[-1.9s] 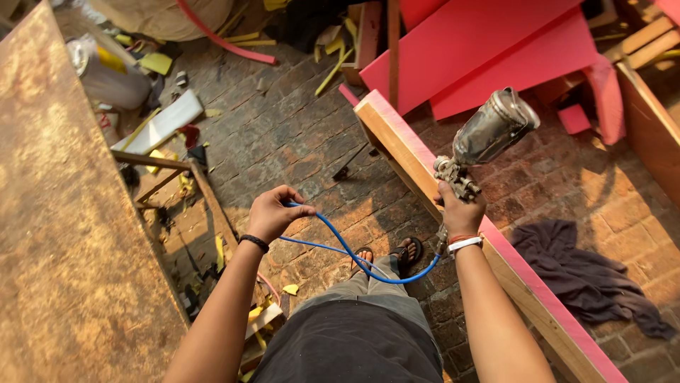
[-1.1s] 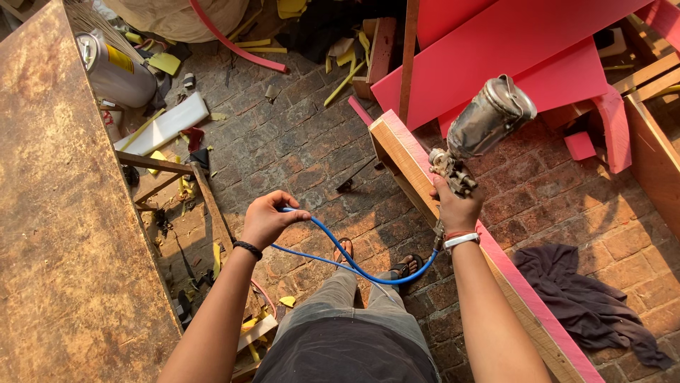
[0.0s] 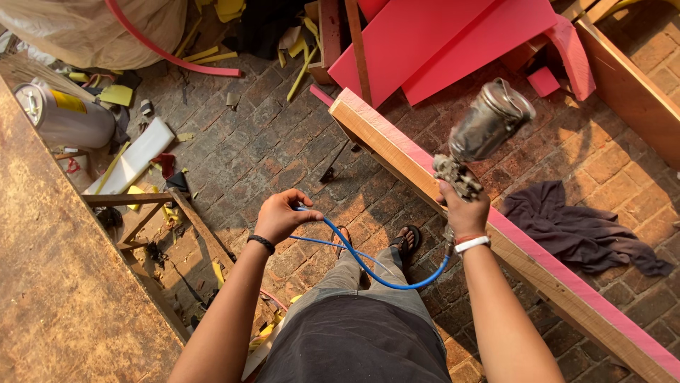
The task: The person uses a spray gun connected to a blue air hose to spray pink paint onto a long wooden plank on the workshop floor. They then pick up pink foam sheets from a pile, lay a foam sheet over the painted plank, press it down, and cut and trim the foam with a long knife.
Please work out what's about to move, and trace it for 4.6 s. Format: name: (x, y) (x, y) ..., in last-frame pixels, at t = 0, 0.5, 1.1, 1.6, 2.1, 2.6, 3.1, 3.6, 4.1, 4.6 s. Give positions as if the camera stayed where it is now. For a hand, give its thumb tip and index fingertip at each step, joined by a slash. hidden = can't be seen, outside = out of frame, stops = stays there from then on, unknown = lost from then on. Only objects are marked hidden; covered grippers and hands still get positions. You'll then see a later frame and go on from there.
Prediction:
metal spray gun: (477, 138) (489, 167) (497, 229) (509, 270) (522, 324) (527, 336) (546, 338) (575, 364) outside outside
blue air hose: (374, 277) (386, 280) (393, 310) (383, 324) (375, 344) (377, 337) (398, 354) (424, 374) outside outside
left hand: (322, 218)/(308, 209) (348, 216)/(334, 207) (368, 248)/(357, 234) (374, 257)/(366, 241) (370, 277)/(365, 257) (377, 278)/(374, 257) (395, 291)/(391, 270) (414, 310)/(410, 288) (431, 326)/(426, 302) (430, 332)/(427, 307)
right hand: (443, 183)/(446, 176) (454, 205)/(456, 201) (462, 253)/(468, 247) (466, 287)/(474, 283) (474, 323)/(479, 322) (479, 336)/(494, 338) (498, 341)/(506, 338) (524, 359)/(534, 360) outside outside

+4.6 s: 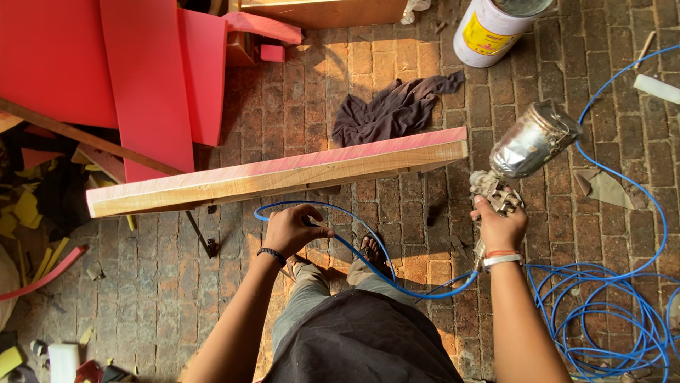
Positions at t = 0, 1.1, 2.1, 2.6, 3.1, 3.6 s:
metal spray gun: (520, 160) (239, 125) (160, 134) (279, 131) (494, 179) (587, 221)
blue air hose: (397, 287) (237, 294) (182, 302) (249, 298) (331, 306) (381, 310)
left hand: (333, 236)/(317, 221) (178, 294)/(166, 296) (151, 304)/(144, 309) (208, 282)/(199, 282) (277, 261)/(269, 247) (321, 247)/(311, 231)
right hand: (478, 198)/(484, 191) (248, 174)/(249, 171) (181, 184)/(181, 174) (283, 178)/(286, 169) (449, 209)/(458, 207) (521, 233)/(528, 230)

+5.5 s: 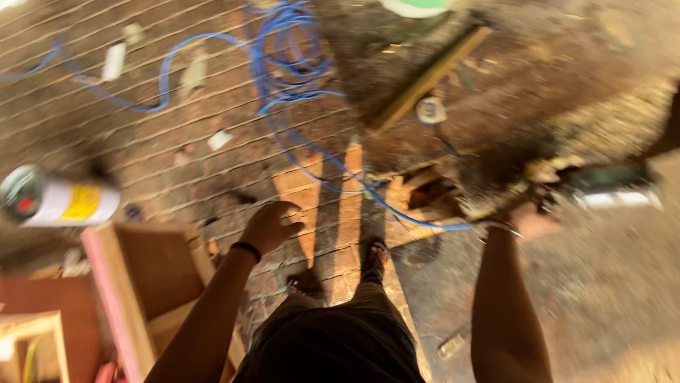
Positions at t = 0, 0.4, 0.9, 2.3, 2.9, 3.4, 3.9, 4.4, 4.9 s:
blue air hose: (398, 214) (373, 180) (293, 26) stops
left hand: (301, 226)/(296, 210) (261, 209)/(253, 197) (102, 296)/(101, 293) outside (80, 249)/(77, 241) (49, 101)/(56, 98) outside outside outside
right hand: (545, 181)/(556, 203) (435, 126)/(459, 120) (104, 228)/(93, 227) (89, 368)/(85, 375) (93, 196)/(87, 191) (89, 38)/(84, 36) outside outside outside

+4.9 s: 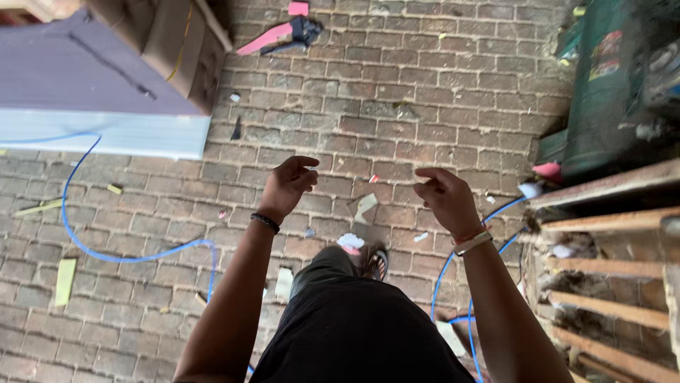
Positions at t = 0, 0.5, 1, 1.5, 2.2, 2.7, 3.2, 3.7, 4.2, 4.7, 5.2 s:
left hand: (315, 173)/(318, 163) outside outside outside outside outside outside outside outside outside outside
right hand: (419, 186)/(419, 175) outside outside outside outside outside outside outside outside outside outside

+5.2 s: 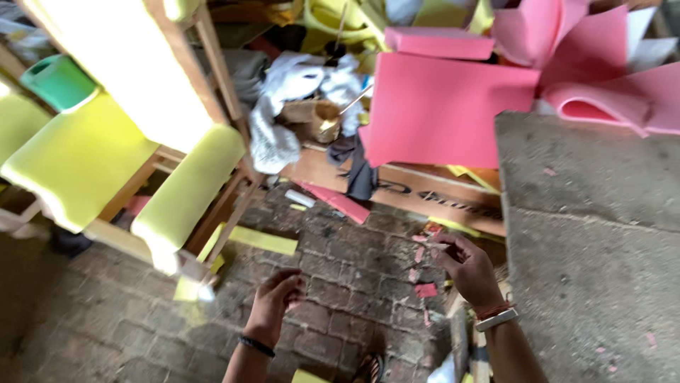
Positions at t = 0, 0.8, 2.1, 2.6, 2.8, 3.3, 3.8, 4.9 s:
short pink foam offcut: (517, 37) (517, 37) (506, 52) outside outside (637, 181) stops
long folded pink foam strip: (590, 48) (590, 48) (590, 48) (590, 48) (590, 48) (590, 48) (590, 48) (528, 53)
large curled pink foam sheet: (548, 21) (548, 21) (548, 21) (548, 21) (548, 21) (548, 21) (544, 27) (489, 14)
left hand: (293, 280)/(299, 274) (387, 139)/(391, 139) (467, 72)/(468, 75) (485, 66)/(488, 69) (512, 73)/(514, 77) (531, 84)/(529, 78) (532, 41)/(535, 24) (487, 83)/(491, 85)
right hand: (436, 255)/(435, 244) (479, 167)/(482, 164) (516, 71)/(507, 74) outside outside (558, 174)/(556, 176) (523, 181)/(521, 178) (508, 76)/(527, 91)

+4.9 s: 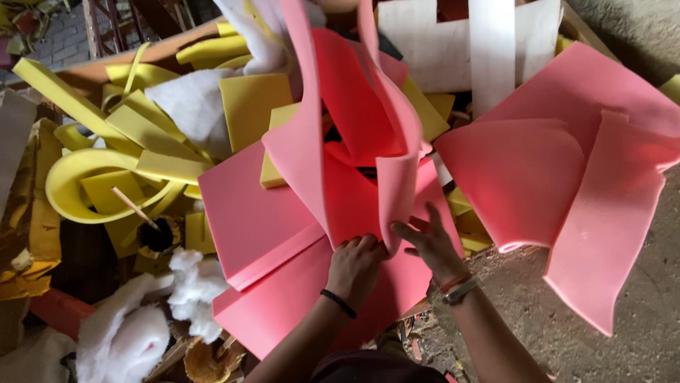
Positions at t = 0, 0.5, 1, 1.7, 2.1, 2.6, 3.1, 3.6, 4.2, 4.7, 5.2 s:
long folded pink foam strip: (395, 144) (482, 134) outside outside outside outside hidden hidden hidden hidden hidden
large curled pink foam sheet: (308, 165) (287, 193) (232, 213) (361, 200) hidden hidden hidden hidden hidden hidden hidden
left hand: (375, 260)/(383, 257) (340, 243)/(334, 223) (311, 278)/(308, 245) outside outside outside outside unknown
right hand: (397, 230)/(427, 205) (459, 236)/(470, 215) outside outside outside outside unknown

